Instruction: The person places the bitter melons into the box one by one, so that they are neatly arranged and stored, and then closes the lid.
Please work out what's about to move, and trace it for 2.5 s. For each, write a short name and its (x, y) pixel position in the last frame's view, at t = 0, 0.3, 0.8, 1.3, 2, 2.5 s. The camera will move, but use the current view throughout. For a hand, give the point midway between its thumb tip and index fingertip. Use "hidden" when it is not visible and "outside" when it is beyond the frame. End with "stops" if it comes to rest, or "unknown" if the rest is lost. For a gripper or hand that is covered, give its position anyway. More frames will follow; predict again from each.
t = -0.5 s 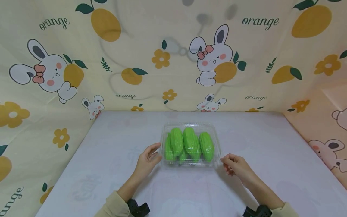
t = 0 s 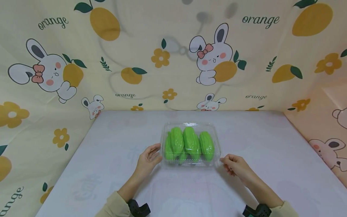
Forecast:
left hand: (164, 151) (164, 151) (164, 154) (167, 161) stops

